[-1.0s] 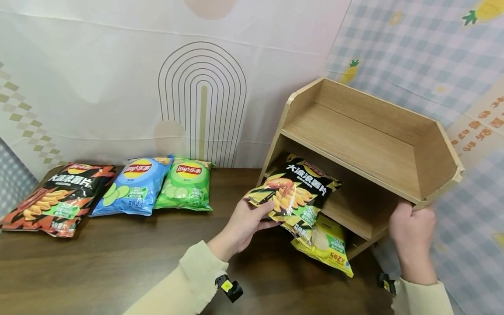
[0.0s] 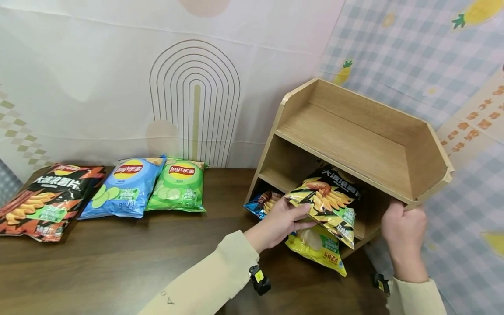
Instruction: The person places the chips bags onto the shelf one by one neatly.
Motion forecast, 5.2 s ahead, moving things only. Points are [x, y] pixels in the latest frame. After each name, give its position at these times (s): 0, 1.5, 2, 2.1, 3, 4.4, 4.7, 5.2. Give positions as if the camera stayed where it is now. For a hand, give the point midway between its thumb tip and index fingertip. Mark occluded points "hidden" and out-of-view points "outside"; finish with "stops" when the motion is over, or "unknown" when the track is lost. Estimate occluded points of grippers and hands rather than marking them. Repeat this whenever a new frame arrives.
black and yellow chips bag: [328, 199] [339, 195] stops
green chips bag: [178, 186] [178, 186] [178, 186] [178, 186] [178, 186] [184, 188] [187, 195] [189, 196]
left hand: [313, 198] [315, 193] [285, 196] [279, 198] [203, 189] [196, 200] [197, 207] [183, 195]

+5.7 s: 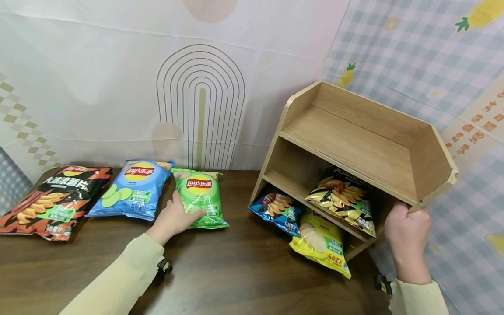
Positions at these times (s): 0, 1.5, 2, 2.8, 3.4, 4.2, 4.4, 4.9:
green chips bag: [199, 198] [202, 208] [204, 211] [211, 212] [217, 212] [231, 222] [242, 227] [277, 223]
left hand: [192, 200] [195, 213] [197, 214] [202, 214] [203, 213] [216, 220] [226, 222] [259, 218]

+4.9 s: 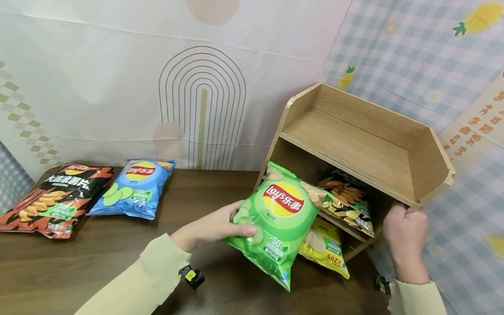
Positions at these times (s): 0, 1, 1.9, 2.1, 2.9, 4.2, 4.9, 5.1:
green chips bag: [277, 221] [295, 191] [291, 192] [292, 192] [292, 192] [296, 175] stops
left hand: [259, 218] [279, 189] [270, 195] [274, 196] [281, 205] [285, 183] stops

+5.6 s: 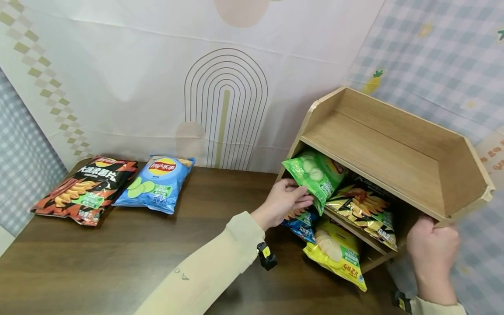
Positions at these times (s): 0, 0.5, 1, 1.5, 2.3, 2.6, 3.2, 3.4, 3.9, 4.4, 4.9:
light blue chips bag: [156, 183] [156, 183] [156, 183] [156, 183] [156, 183] [156, 183] [156, 183] [160, 183] [161, 185] [168, 194] [176, 206]
left hand: [307, 186] [310, 184] [308, 188] [277, 217] [215, 210] [203, 201] [177, 177] [172, 175] [172, 184] [179, 193] [187, 204]

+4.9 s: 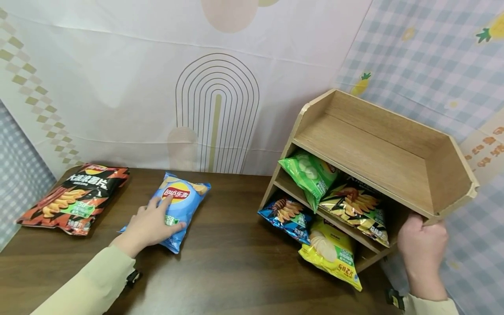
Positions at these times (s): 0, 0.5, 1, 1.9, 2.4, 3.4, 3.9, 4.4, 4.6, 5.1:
light blue chips bag: [169, 212] [176, 216] [176, 216] [176, 219] [177, 219] [200, 216] [223, 210] [269, 196] [292, 193] [325, 176]
left hand: [181, 209] [170, 209] [163, 217] [162, 220] [168, 221] [189, 216] [211, 211] [252, 200] [273, 196] [305, 177]

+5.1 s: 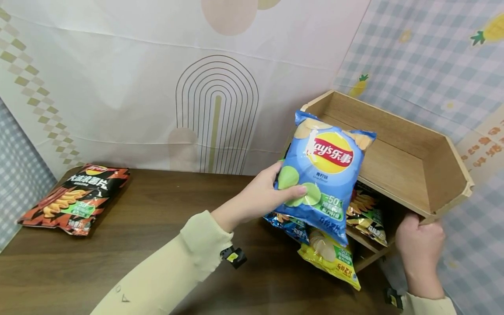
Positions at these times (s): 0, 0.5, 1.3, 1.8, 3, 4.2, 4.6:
light blue chips bag: [323, 175] [335, 169] [336, 169] [340, 166] [382, 165] [390, 165] [396, 167]
left hand: [304, 176] [316, 170] [304, 174] [305, 170] [348, 157] [349, 156] [360, 165]

